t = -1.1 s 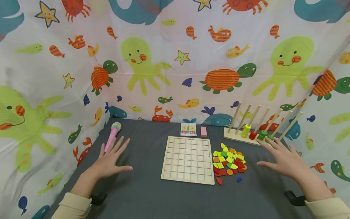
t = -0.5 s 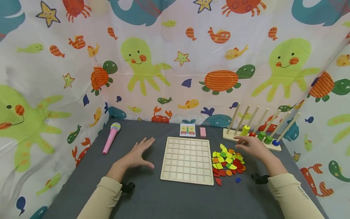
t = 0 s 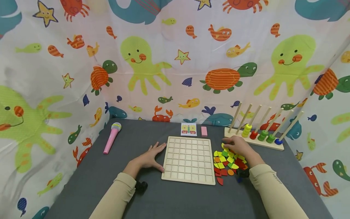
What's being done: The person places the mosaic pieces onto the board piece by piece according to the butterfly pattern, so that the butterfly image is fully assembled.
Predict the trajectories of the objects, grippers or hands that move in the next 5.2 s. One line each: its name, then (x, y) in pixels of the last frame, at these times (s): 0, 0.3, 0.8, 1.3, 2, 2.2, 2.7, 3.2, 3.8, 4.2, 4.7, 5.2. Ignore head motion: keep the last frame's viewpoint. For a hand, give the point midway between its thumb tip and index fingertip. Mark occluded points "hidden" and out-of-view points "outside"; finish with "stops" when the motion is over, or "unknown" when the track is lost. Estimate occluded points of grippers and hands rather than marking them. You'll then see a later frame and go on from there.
yellow mosaic tile: (223, 146) (222, 145) (220, 143) (200, 138) (184, 139) (178, 141) (172, 144) stops
right hand: (223, 142) (222, 143) (219, 141) (202, 137) (185, 138) (180, 139) (174, 141) (172, 141) (187, 138) (204, 139) (217, 152) (219, 153)

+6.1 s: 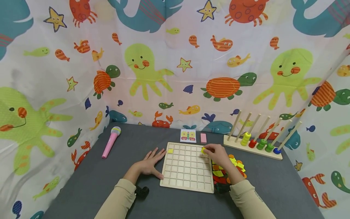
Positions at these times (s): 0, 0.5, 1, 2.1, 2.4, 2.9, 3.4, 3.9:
yellow mosaic tile: (203, 150) (185, 148) (177, 151) stops
right hand: (204, 149) (188, 147) (179, 148) (189, 147) (199, 148) (213, 157) (214, 160) (217, 161)

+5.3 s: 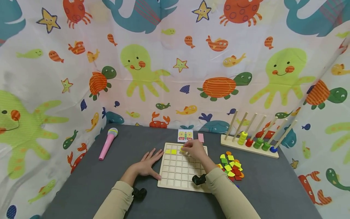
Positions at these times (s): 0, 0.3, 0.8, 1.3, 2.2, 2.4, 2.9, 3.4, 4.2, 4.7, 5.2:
orange round mosaic tile: (229, 153) (229, 153) (229, 153) (229, 153) hidden hidden hidden (225, 153) (206, 147) (187, 150) (185, 153)
right hand: (184, 148) (181, 148) (181, 151) (187, 149) (213, 150) (221, 150) (229, 152) (227, 153) (207, 146) (189, 149) (186, 151)

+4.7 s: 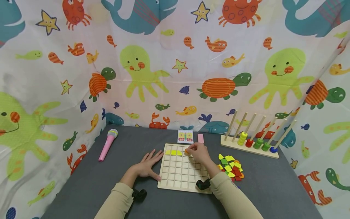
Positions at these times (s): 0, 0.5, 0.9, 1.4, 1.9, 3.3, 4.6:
yellow mosaic tile: (221, 157) (221, 157) (221, 157) (221, 156) (221, 156) (191, 153) (191, 154)
right hand: (189, 149) (186, 151) (190, 149) (208, 150) (220, 155) (193, 150) (207, 149)

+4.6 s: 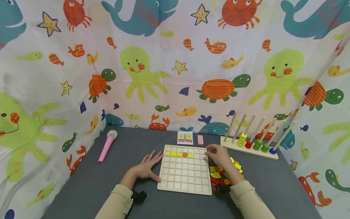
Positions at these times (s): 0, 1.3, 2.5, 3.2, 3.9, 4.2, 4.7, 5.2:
yellow mosaic tile: hidden (229, 157) (197, 155) stops
yellow mosaic tile: hidden hidden (229, 158) (229, 158) (228, 157) (228, 157) (230, 154) (213, 151)
right hand: (207, 150) (231, 157) (198, 151) (206, 152) (229, 156) (228, 157) (230, 152) (214, 150)

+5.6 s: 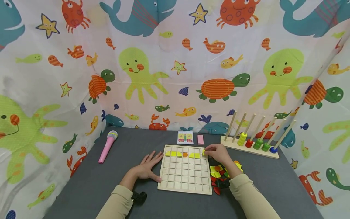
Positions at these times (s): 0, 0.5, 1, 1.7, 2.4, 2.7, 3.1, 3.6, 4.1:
orange round mosaic tile: (218, 168) (218, 168) (218, 168) (218, 168) (213, 163) (212, 161) stops
yellow mosaic tile: hidden hidden hidden hidden (219, 167) (222, 164) (208, 154) (182, 157) (170, 158)
right hand: (206, 151) (204, 154) (210, 153) (220, 161) (220, 167) (223, 163) (210, 153) (184, 155) (172, 154)

